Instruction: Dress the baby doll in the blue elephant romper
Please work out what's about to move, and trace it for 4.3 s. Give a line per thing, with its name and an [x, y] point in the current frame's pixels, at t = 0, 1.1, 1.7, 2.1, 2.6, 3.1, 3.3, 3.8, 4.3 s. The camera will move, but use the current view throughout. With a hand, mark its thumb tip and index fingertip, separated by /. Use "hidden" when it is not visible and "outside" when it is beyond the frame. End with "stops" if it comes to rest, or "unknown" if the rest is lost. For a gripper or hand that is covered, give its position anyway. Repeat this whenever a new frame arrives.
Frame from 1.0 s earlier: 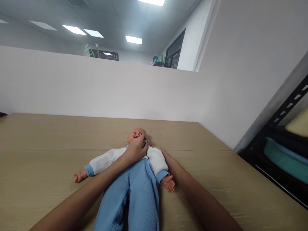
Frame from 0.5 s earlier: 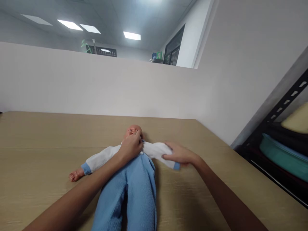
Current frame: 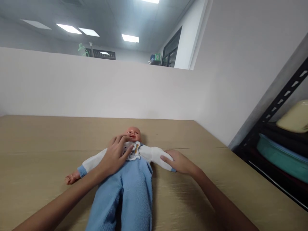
baby doll in blue and white elephant romper: [128, 168] [128, 168] [129, 168] [134, 167] [126, 168] [115, 162] [109, 162] [109, 163] [111, 164]
left hand: [132, 147]/[132, 143] [107, 162]/[108, 162] [158, 162]/[159, 150] [158, 129]/[157, 126] [140, 120]/[143, 126] [122, 116]/[128, 120] [115, 115]/[121, 117] [111, 116]/[116, 118] [116, 119]/[121, 120]
right hand: [162, 156]/[161, 155] [157, 157]/[159, 156] [170, 156]/[172, 155] [160, 159]/[158, 158] [138, 175]/[141, 173] [123, 149]/[130, 149] [119, 165]/[130, 154] [127, 173]/[130, 169] [127, 164]/[128, 169]

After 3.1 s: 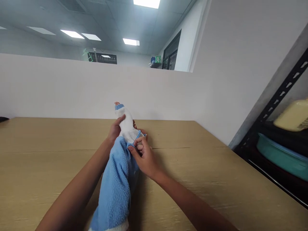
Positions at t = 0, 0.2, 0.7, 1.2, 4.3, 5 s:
baby doll in blue and white elephant romper: [121, 158] [115, 159] [115, 160] [118, 161] [144, 175] [146, 175]
left hand: [127, 117]/[132, 120] [120, 115]/[125, 118] [116, 117]/[121, 118] [121, 119]/[125, 120] [122, 157]/[122, 160] [130, 159]/[133, 155]
right hand: [128, 147]/[134, 147] [125, 161]/[134, 152] [132, 169]/[134, 166] [132, 161]/[133, 165] [165, 152]/[160, 152] [159, 155]/[158, 148]

